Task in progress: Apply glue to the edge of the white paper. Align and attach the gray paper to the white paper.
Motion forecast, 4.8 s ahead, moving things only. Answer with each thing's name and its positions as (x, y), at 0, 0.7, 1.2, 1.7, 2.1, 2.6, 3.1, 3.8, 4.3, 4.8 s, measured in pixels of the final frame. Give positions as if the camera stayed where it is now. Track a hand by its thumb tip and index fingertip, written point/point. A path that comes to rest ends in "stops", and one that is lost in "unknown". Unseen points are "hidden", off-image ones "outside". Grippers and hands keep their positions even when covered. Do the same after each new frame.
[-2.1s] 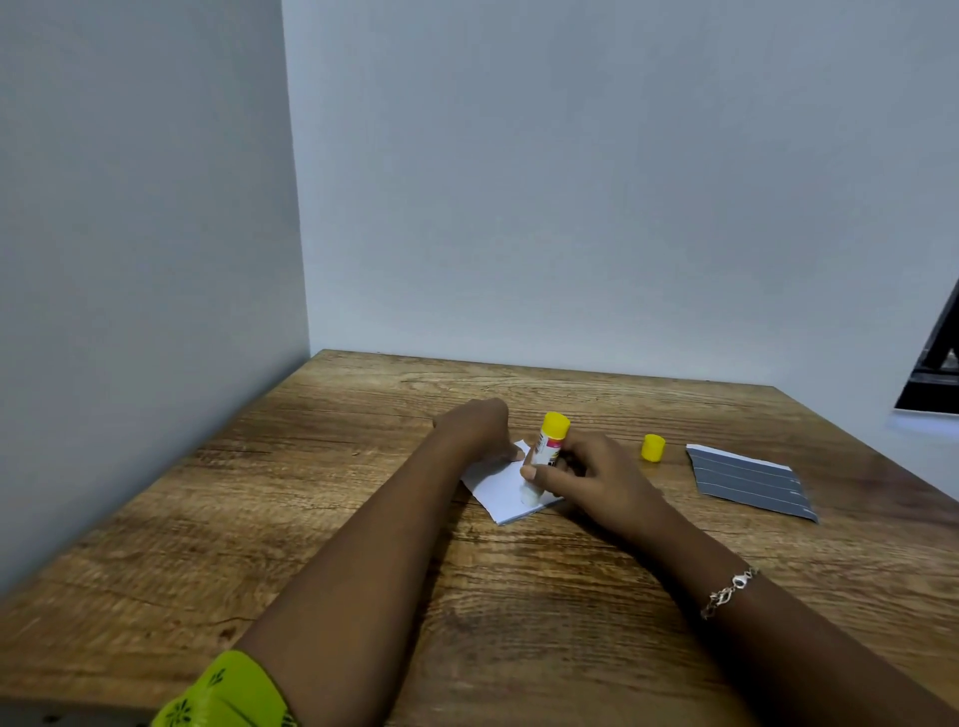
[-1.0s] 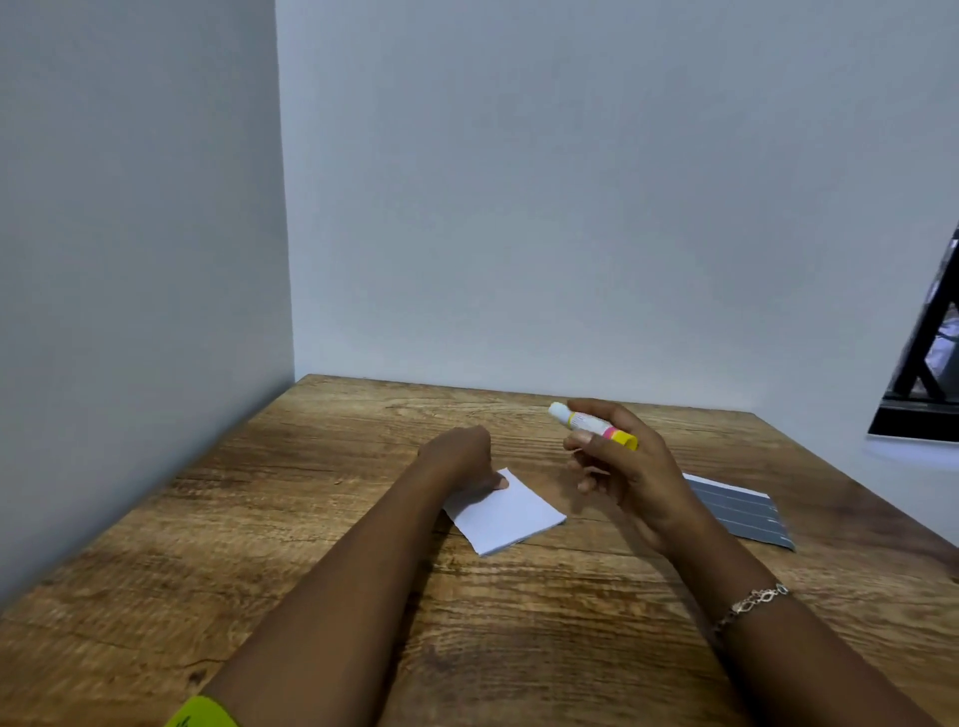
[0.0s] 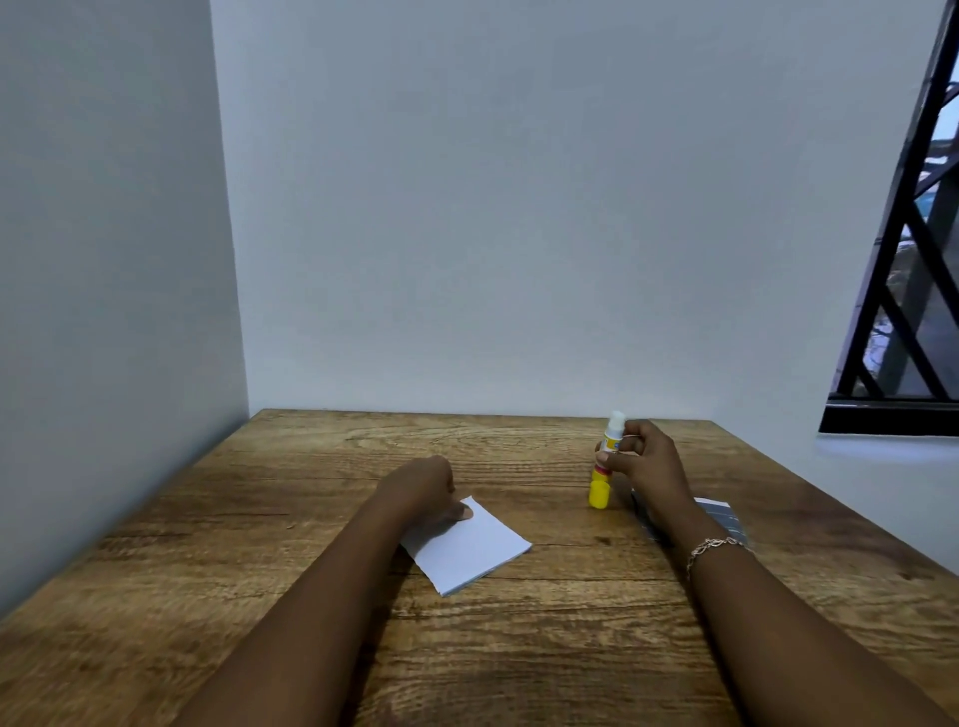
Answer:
gray striped paper with white back: (718, 519) (718, 519) (679, 526) (685, 528) (688, 530) (703, 529) (716, 510) (552, 459) (546, 489) (543, 509)
left hand: (467, 507)/(443, 500) (466, 507)/(444, 503) (466, 510)/(447, 506) (466, 507)/(447, 507) (466, 507)/(449, 508) (466, 508)/(449, 510) (466, 510)/(447, 506) (492, 436)/(482, 448) (490, 465)/(476, 473) (427, 540)/(394, 500)
right hand: (596, 463)/(610, 434) (625, 470)/(639, 448) (637, 515)/(651, 498) (656, 517)/(659, 493) (660, 508)/(673, 507) (655, 510)/(702, 500) (688, 459)/(706, 461) (571, 466)/(566, 461) (565, 454)/(554, 441) (569, 459)/(552, 451)

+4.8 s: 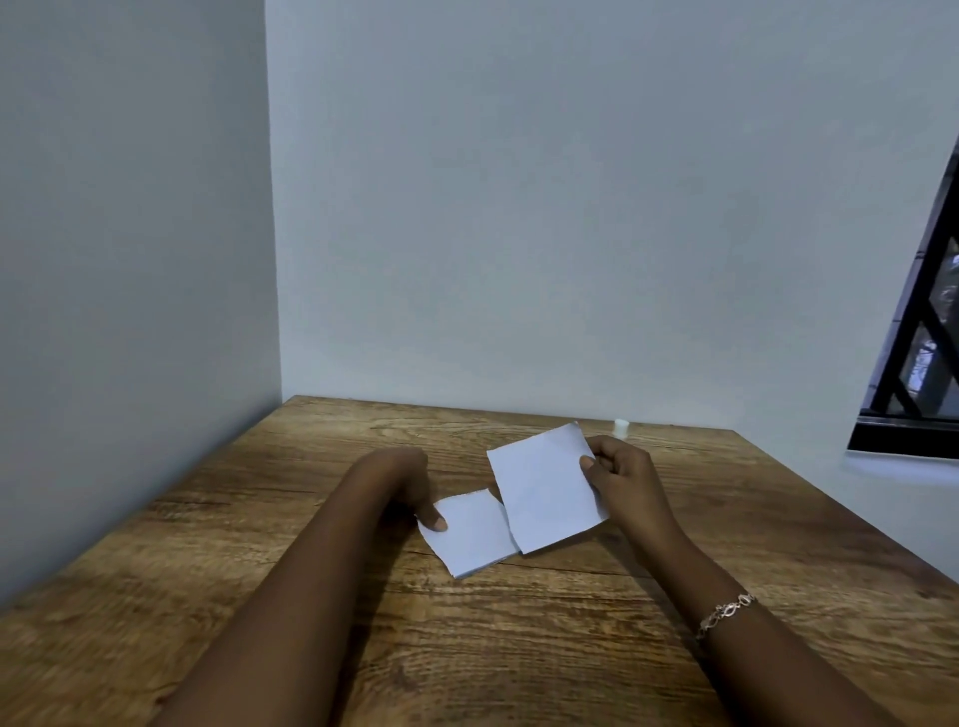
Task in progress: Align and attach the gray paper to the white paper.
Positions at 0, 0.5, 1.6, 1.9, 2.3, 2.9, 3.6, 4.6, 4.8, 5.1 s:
white paper: (470, 532) (459, 490) (493, 407) (498, 399) (503, 398) hidden hidden hidden hidden hidden
gray striped paper with white back: (547, 487) (533, 494) (504, 464) (507, 455) (508, 452) stops
left hand: (442, 525)/(412, 487) (435, 461)/(426, 450) (439, 422)/(453, 419) (449, 418)/(460, 417) (455, 418)/(466, 418) (461, 417)/(467, 416) (463, 412)/(469, 421) (461, 391)/(472, 410) (475, 382)/(474, 410) (479, 404)/(478, 405)
right hand: (583, 456)/(567, 447) (565, 463)/(545, 463) (535, 439)/(536, 420) (537, 438)/(540, 421) (539, 437)/(538, 424) (543, 433)/(544, 420) (541, 436)/(543, 424) stops

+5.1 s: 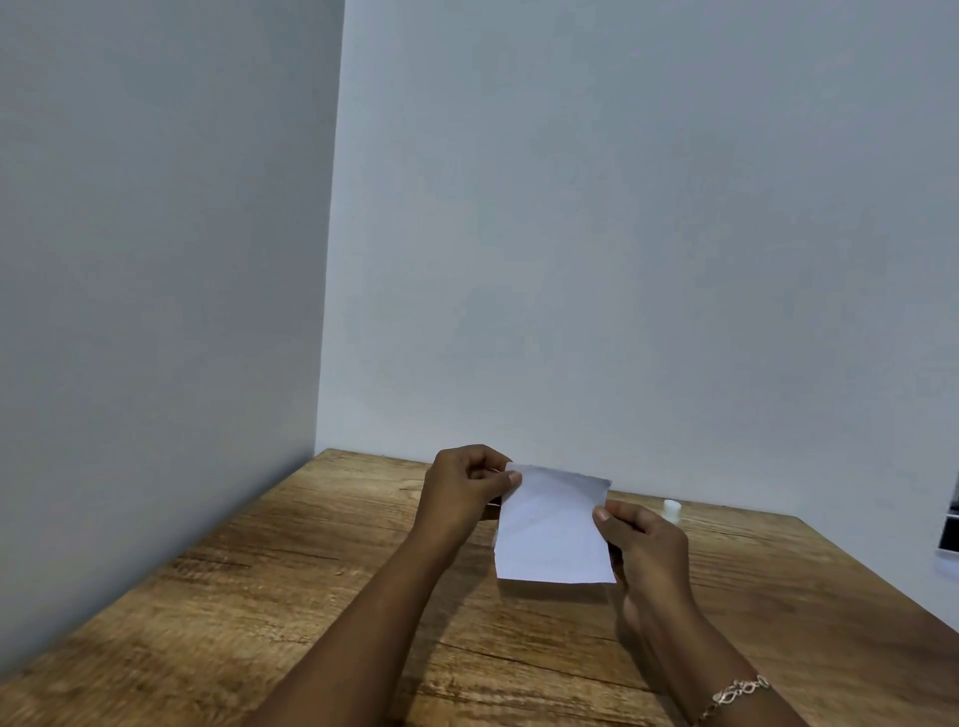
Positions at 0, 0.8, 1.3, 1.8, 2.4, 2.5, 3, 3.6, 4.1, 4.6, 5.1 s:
gray striped paper with white back: (553, 525) (538, 531) (530, 519) (539, 545) (530, 510) (533, 510) (549, 531) (539, 556) (519, 514) (529, 512) (547, 543)
left hand: (518, 475)/(517, 476) (515, 464)/(520, 459) (525, 458)/(529, 462) (549, 476)/(555, 485) (511, 445)/(515, 452) (508, 444)/(512, 451) (549, 462)/(553, 449) (552, 463)/(556, 473) (508, 437)/(514, 446) (502, 440)/(508, 442) (558, 474)/(559, 476)
right hand: (587, 514)/(591, 505) (590, 499)/(585, 506) (562, 499)/(558, 480) (556, 497)/(547, 494) (573, 498)/(568, 502) (578, 497)/(573, 500) (580, 492)/(576, 494) (557, 500)/(550, 502) (564, 505)/(556, 509) (582, 494)/(577, 500) (562, 498)/(559, 503)

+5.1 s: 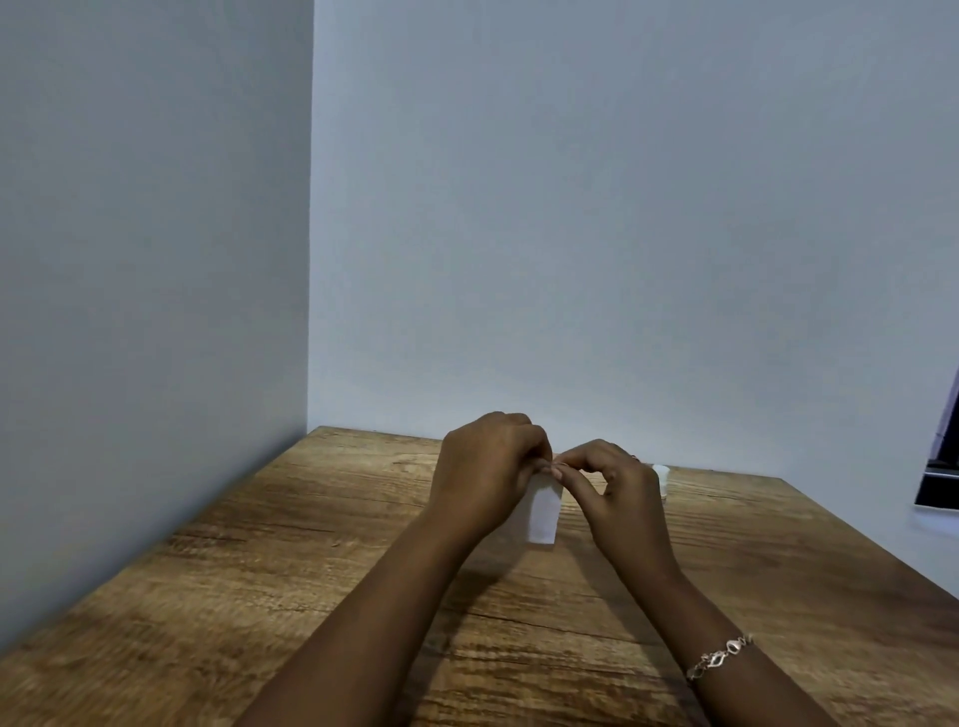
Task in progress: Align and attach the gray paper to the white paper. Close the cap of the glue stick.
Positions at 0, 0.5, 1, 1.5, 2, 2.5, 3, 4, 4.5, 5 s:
gray striped paper with white back: (539, 508) (530, 486) (528, 468) (552, 491) (554, 501) (532, 481) (547, 493) (520, 534) (543, 549) (543, 549)
left hand: (549, 442)/(551, 444) (528, 428)/(530, 433) (494, 406)/(498, 411) (538, 425)/(542, 415) (545, 440)/(548, 444) (515, 420)/(520, 429) (503, 434)/(511, 451) (508, 532)/(503, 509) (529, 526)/(505, 500) (569, 507)/(555, 477)
right hand: (554, 465)/(551, 470) (552, 472)/(549, 475) (574, 460)/(569, 465) (570, 458)/(570, 464) (554, 469)/(551, 473) (559, 478)/(560, 494) (548, 482)/(550, 458) (519, 530)/(527, 508) (578, 505)/(580, 497) (687, 537)/(685, 498)

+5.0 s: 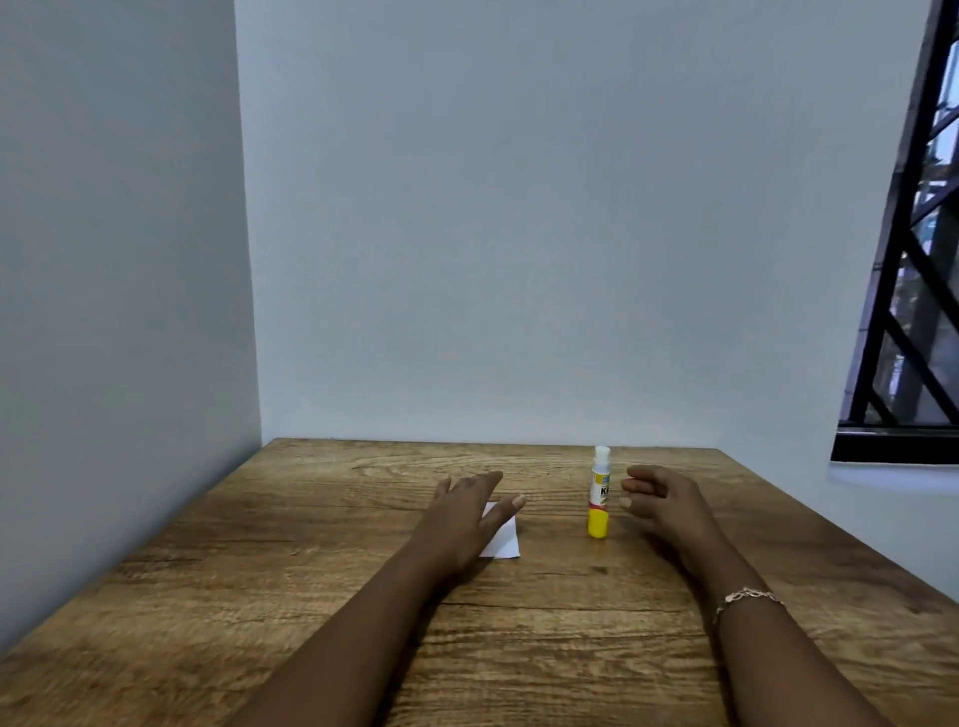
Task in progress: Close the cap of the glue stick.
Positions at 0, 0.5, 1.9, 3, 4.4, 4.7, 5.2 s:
glue stick: (599, 484) (605, 477) (498, 479) (482, 468) (481, 463) (486, 464) (499, 468)
left hand: (517, 493)/(505, 467) (529, 486)/(519, 460) (512, 456)/(527, 449) (505, 442)/(525, 439) (515, 446)/(536, 446) stops
right hand: (628, 510)/(627, 475) (593, 486)/(591, 474) (495, 515)/(481, 463) (480, 510)/(481, 461) (495, 514)/(480, 474) (492, 511)/(476, 475) (492, 516)/(481, 486)

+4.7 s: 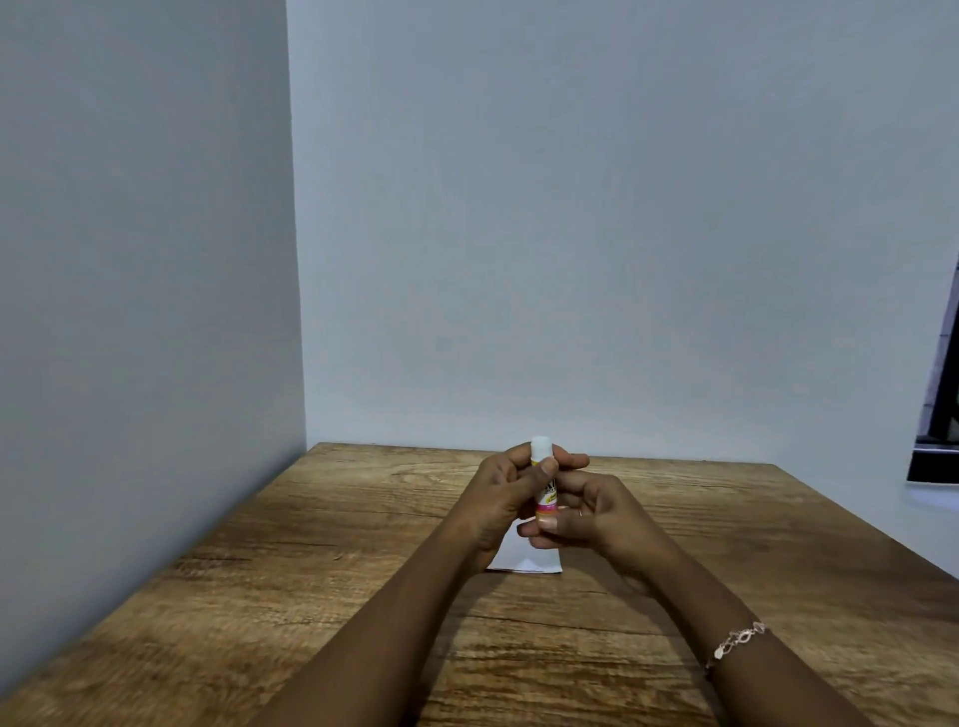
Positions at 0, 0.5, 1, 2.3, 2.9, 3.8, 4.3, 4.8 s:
left hand: (559, 458)/(581, 461) (561, 464)/(582, 466) (561, 462)/(581, 464) (559, 470)/(575, 472) (568, 476)/(586, 477) (563, 469)/(584, 469) (570, 467)/(585, 467) (574, 484)/(588, 473)
right hand: (534, 524)/(518, 487) (535, 529)/(523, 498) (540, 529)/(528, 502) (548, 533)/(530, 518) (552, 543)/(534, 522) (550, 537)/(528, 513) (548, 536)/(535, 507) (549, 550)/(536, 519)

